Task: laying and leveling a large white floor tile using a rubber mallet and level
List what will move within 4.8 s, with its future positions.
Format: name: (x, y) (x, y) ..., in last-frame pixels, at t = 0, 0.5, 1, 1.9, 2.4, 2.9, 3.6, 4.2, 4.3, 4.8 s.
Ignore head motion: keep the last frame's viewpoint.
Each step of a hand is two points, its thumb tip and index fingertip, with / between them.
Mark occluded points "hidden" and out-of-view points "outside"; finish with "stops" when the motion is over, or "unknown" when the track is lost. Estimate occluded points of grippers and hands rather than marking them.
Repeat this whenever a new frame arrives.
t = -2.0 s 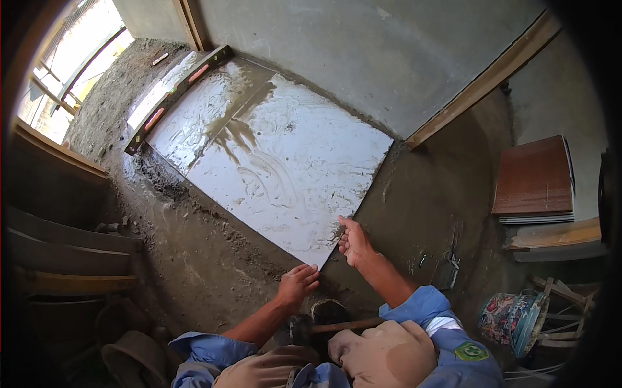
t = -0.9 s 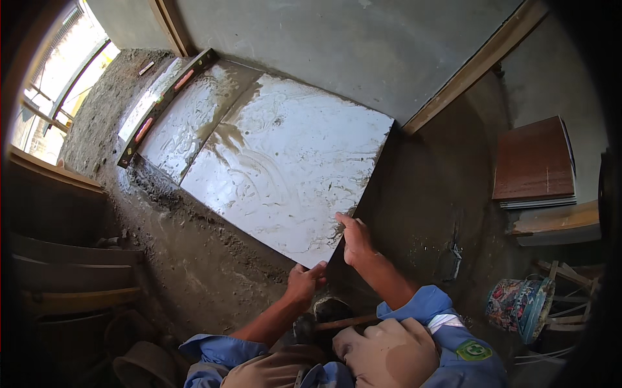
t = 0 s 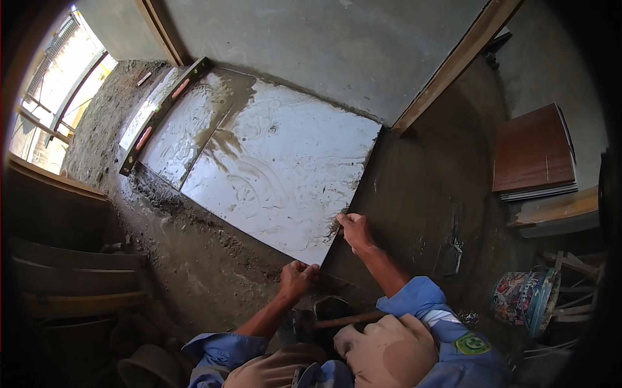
rubber mallet with wooden handle: (319, 325) (319, 325) (319, 325) (312, 309) (312, 298) (358, 188) (382, 149) (370, 148) (341, 162) (369, 126)
left hand: (316, 265)/(311, 269) (315, 267)/(308, 275) (312, 266)/(305, 272) (302, 253)/(290, 240) (314, 249)/(310, 208) unknown
right hand: (337, 214)/(337, 221) (336, 215)/(341, 223) (316, 270)/(324, 266) (331, 330)/(330, 316) (324, 314)/(325, 298) (365, 229)/(373, 229) (379, 192)/(381, 188) (370, 196)/(378, 190) (365, 197)/(376, 182) (375, 176)/(377, 175)

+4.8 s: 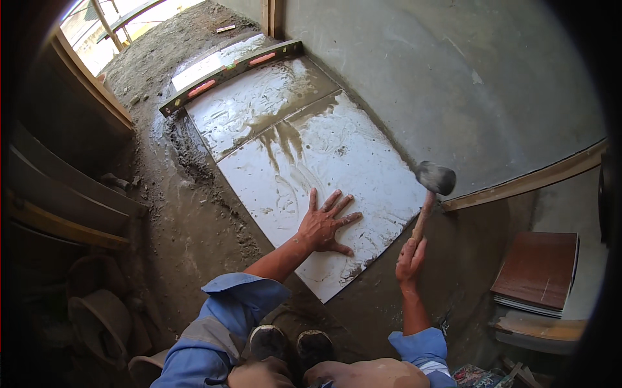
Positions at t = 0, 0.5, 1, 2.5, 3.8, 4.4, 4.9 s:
rubber mallet with wooden handle: (430, 196) (410, 191) (448, 200) (397, 150) (396, 145) (387, 155) (414, 148)
right hand: (409, 240)/(409, 238) (404, 237)/(412, 233) (426, 248)/(418, 243) (405, 193)/(406, 198) (396, 191)/(398, 198) (402, 197)/(402, 201) (403, 195)/(403, 199)

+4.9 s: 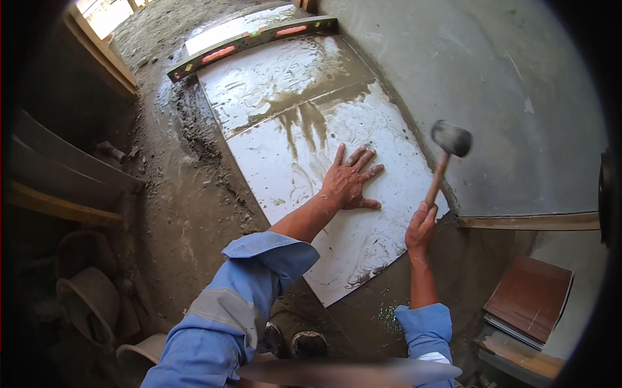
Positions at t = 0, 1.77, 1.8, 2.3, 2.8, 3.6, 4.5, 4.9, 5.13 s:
rubber mallet with wooden handle: (445, 157) (412, 119) (421, 111) (461, 110) (432, 106) (393, 106) (419, 113) (387, 130) (387, 134)
left hand: (381, 210)/(383, 166) (378, 202)/(379, 153) (378, 202)/(379, 153) (380, 196)/(380, 149) (384, 194)/(383, 148) (359, 133)/(325, 93) unknown
right hand: (423, 204)/(422, 207) (407, 171)/(411, 177) (405, 171)/(410, 177) (430, 158)/(423, 161) (414, 159)/(416, 165) (399, 157)/(402, 164) (406, 171)/(407, 178) (391, 186)/(397, 189) (393, 187)/(398, 191)

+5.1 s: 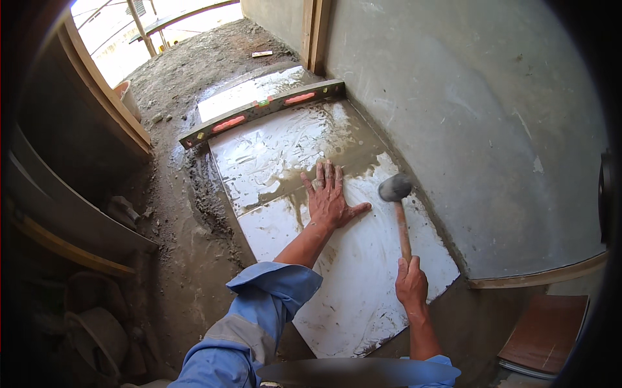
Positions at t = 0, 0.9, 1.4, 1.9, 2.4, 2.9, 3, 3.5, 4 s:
rubber mallet with wooden handle: (398, 205) (468, 275) (476, 280) (473, 270) (473, 281) (506, 282) (500, 286) (450, 255) (441, 258)
right hand: (405, 259)/(410, 261) (443, 325)/(436, 318) (442, 313)/(434, 312) (451, 312)/(440, 314) (442, 314)/(432, 310) (471, 323)/(457, 315) (464, 320)/(450, 311) (430, 303)/(425, 304) (431, 306)/(423, 311)

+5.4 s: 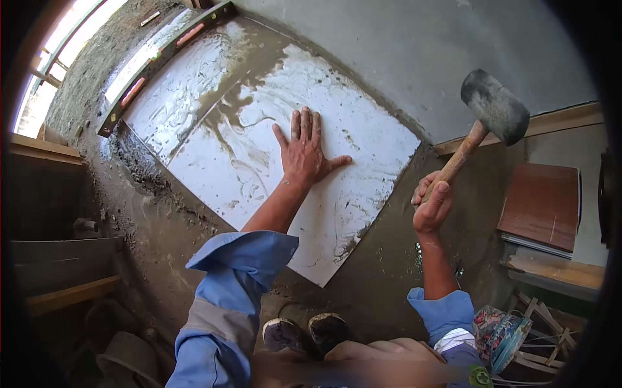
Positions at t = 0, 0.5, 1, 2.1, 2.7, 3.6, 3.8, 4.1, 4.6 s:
rubber mallet with wooden handle: (480, 129) (407, 102) (409, 51) (334, 71) (345, 103) (316, 81) (314, 76) (385, 58) (388, 139)
right hand: (444, 181)/(425, 180) (402, 160)/(397, 167) (399, 118)/(384, 124) (350, 124)/(352, 130) (365, 155)/(368, 162) (340, 125)/(350, 132) (341, 116)/(348, 125) (384, 128)/(370, 137) (394, 192)/(395, 195)

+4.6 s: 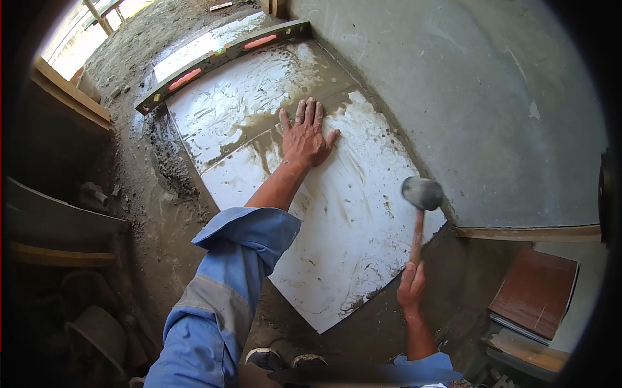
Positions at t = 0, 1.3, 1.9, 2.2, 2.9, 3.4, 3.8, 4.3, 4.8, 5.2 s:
rubber mallet with wooden handle: (420, 211) (433, 159) (391, 118) (365, 139) (351, 147) (391, 162) (407, 184) (455, 137) (396, 120) (385, 118)
left hand: (337, 130)/(317, 102) (316, 151)/(279, 119) (306, 145)/(277, 118) (305, 141)/(281, 116) (302, 141)/(279, 116) (304, 140)/(281, 116) (364, 190)/(335, 142) (355, 157)/(309, 106) unknown
right hand: (411, 264)/(410, 265) (414, 234)/(400, 238) (390, 202)/(382, 212) (372, 203)/(378, 209) (365, 204)/(374, 212) (396, 232)/(389, 244) (406, 236)/(407, 244) (429, 210)/(415, 213) (402, 185)/(405, 193) (387, 182)/(393, 190)

